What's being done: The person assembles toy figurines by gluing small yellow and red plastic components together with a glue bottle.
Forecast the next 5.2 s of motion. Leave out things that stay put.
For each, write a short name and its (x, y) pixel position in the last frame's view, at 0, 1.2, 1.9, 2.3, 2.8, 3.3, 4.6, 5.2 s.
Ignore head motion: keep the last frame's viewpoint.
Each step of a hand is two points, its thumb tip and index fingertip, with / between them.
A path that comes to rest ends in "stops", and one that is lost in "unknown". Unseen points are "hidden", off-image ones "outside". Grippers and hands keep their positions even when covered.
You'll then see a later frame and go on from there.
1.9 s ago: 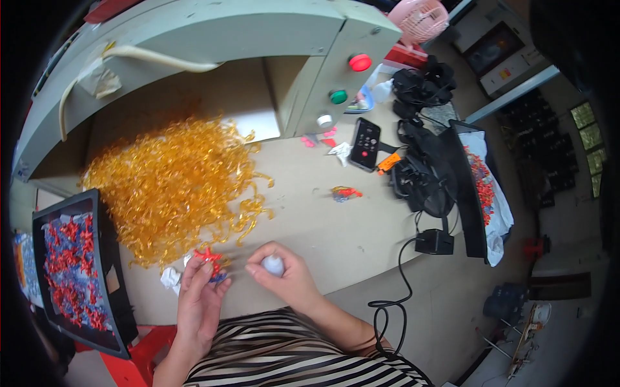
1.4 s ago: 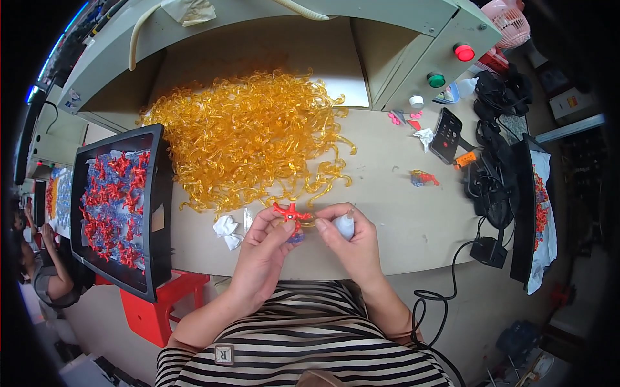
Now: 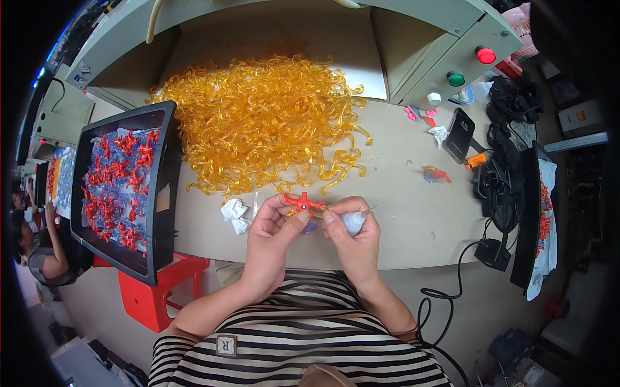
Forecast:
red, yellow and blue toy figurine: (305, 210) (308, 209) (299, 206) (305, 217) (309, 219) stops
left hand: (302, 215)/(299, 200) (305, 210)/(304, 201) (297, 210)/(295, 198) (303, 220)/(305, 205) (308, 226)/(307, 209) stops
right hand: (328, 217)/(333, 216) (327, 215)/(336, 216) (323, 213)/(328, 209) (329, 228)/(322, 213) stops

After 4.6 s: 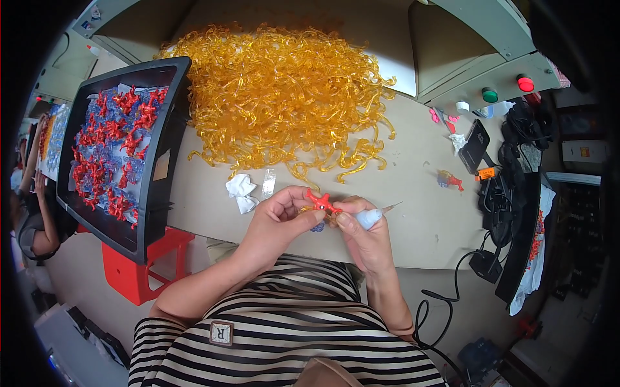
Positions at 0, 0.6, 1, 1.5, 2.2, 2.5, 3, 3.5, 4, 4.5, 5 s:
red, yellow and blue toy figurine: (321, 209) (321, 208) (321, 208) (322, 206) (323, 201) (326, 202) (355, 233) (353, 244) (344, 240) (330, 228) (312, 212)
white glue bottle with needle tip: (368, 218) (367, 218) (367, 218) (366, 216) (364, 213) (368, 212) (370, 210) (351, 210) (348, 213) (370, 233) (379, 232)

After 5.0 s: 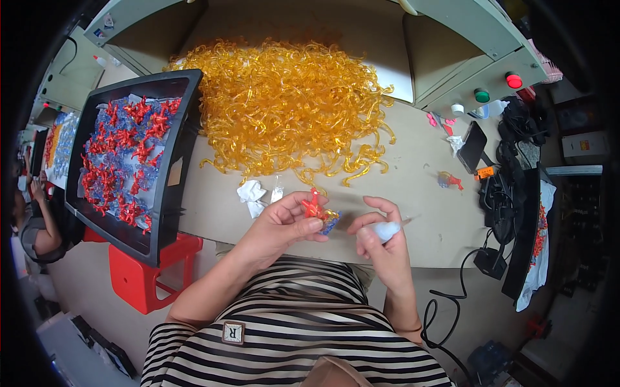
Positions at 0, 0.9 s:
right hand: (362, 230)/(363, 212) (389, 245)/(398, 225)

